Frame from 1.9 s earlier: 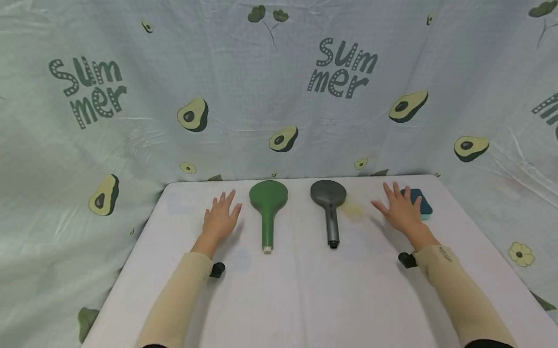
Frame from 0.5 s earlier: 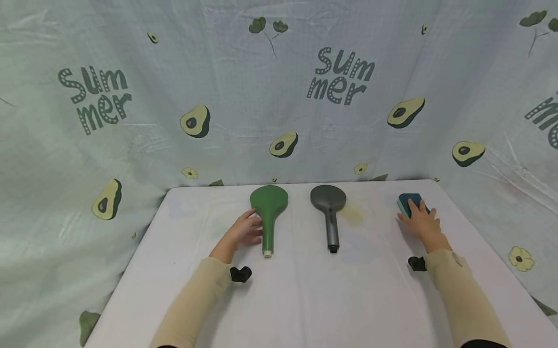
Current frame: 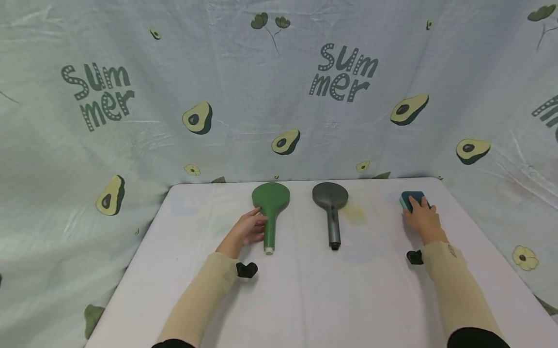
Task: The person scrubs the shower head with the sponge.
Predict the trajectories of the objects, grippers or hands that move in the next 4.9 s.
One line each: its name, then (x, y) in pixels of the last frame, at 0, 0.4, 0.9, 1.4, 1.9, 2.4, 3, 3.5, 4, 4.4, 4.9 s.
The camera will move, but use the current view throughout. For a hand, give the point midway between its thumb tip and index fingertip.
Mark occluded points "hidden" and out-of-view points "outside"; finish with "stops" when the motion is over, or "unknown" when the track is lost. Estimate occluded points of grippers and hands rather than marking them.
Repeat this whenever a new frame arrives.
green shower head: (270, 207) (268, 208) (265, 206) (263, 206) (270, 201) (282, 200) (285, 202) (284, 200) (285, 202) stops
blue and teal sponge: (415, 203) (415, 203) (409, 198) (391, 190) (372, 186) (341, 187) (319, 192) (308, 193) (316, 187) (295, 196) (313, 186)
left hand: (259, 214) (258, 213) (256, 214) (253, 216) (258, 214) (267, 214) stops
right hand: (405, 203) (405, 204) (401, 200) (382, 193) (365, 191) (335, 194) (316, 203) (306, 206) (311, 197) (293, 208) (309, 195)

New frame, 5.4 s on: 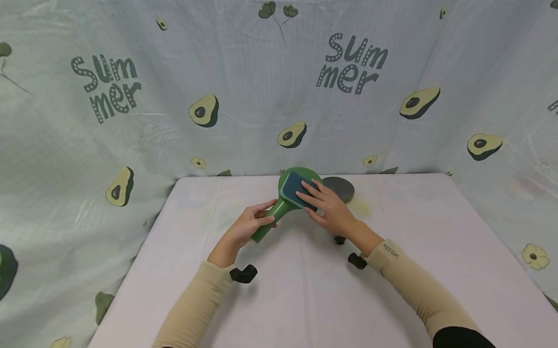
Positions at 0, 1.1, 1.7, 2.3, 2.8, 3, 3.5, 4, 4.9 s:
blue and teal sponge: (299, 189) (304, 182) (318, 177) (294, 185) (312, 177) (295, 188) (315, 172) (291, 188) (296, 176)
right hand: (299, 202) (302, 194) (314, 185) (291, 196) (307, 186) (292, 199) (309, 179) (288, 196) (290, 184)

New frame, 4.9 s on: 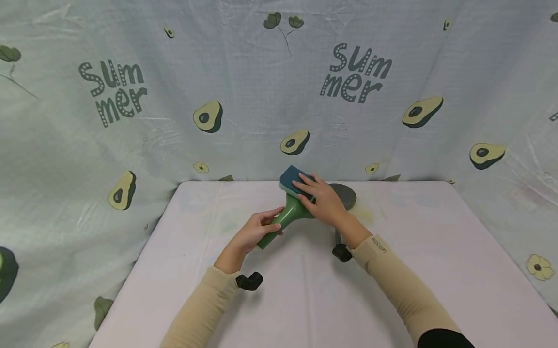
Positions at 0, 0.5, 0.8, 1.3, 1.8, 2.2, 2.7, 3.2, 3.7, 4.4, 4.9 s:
blue and teal sponge: (298, 183) (303, 184) (296, 193) (311, 177) (305, 179) (307, 184) (319, 180) (299, 202) (324, 184) (323, 185) (306, 192)
right hand: (292, 190) (297, 193) (292, 201) (304, 183) (299, 187) (303, 195) (314, 191) (298, 214) (319, 195) (318, 195) (301, 205)

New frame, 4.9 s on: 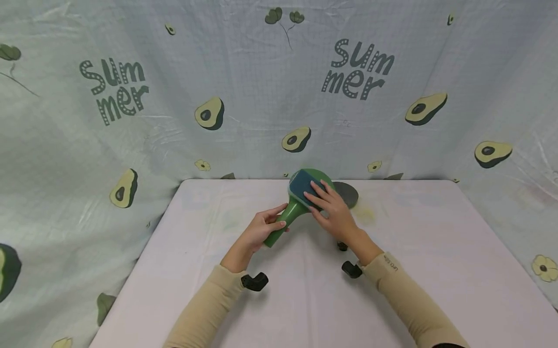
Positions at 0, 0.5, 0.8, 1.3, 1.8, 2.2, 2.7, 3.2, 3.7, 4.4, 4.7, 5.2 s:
blue and teal sponge: (308, 189) (313, 183) (293, 190) (297, 181) (321, 173) (298, 195) (313, 188) (318, 186) (306, 197) (316, 185) (334, 177) (331, 183)
right hand: (304, 202) (306, 194) (290, 199) (291, 189) (314, 178) (297, 207) (309, 201) (313, 197) (305, 209) (313, 197) (328, 183) (330, 192)

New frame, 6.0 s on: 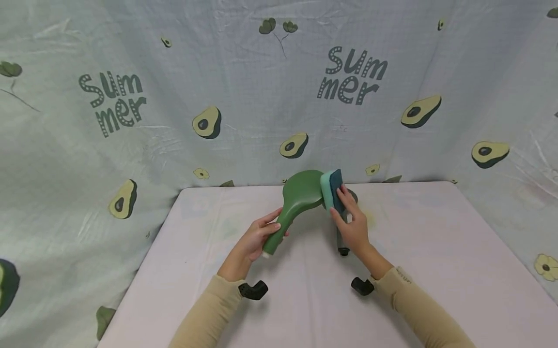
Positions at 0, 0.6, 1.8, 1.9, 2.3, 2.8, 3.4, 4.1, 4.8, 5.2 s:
blue and teal sponge: (333, 191) (307, 205) (314, 186) (306, 189) (306, 181) (304, 190) (317, 182) (321, 181) (305, 190) (325, 181)
right hand: (332, 200) (307, 219) (310, 197) (301, 203) (303, 194) (303, 201) (313, 191) (316, 190) (302, 203) (318, 189)

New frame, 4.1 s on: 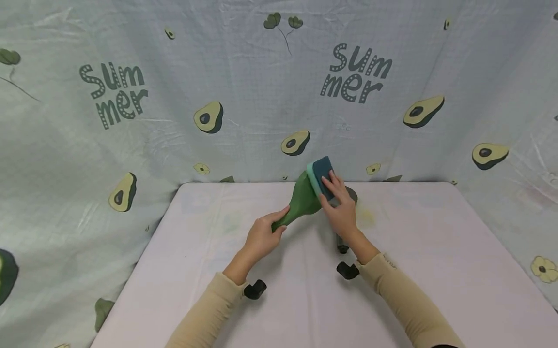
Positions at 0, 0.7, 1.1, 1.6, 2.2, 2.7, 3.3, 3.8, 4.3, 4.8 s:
blue and teal sponge: (323, 179) (306, 187) (326, 178) (301, 194) (304, 198) (306, 197) (305, 186) (329, 184) (341, 184) (341, 187)
right hand: (317, 188) (303, 200) (319, 187) (300, 209) (304, 213) (305, 211) (303, 197) (325, 191) (336, 190) (336, 191)

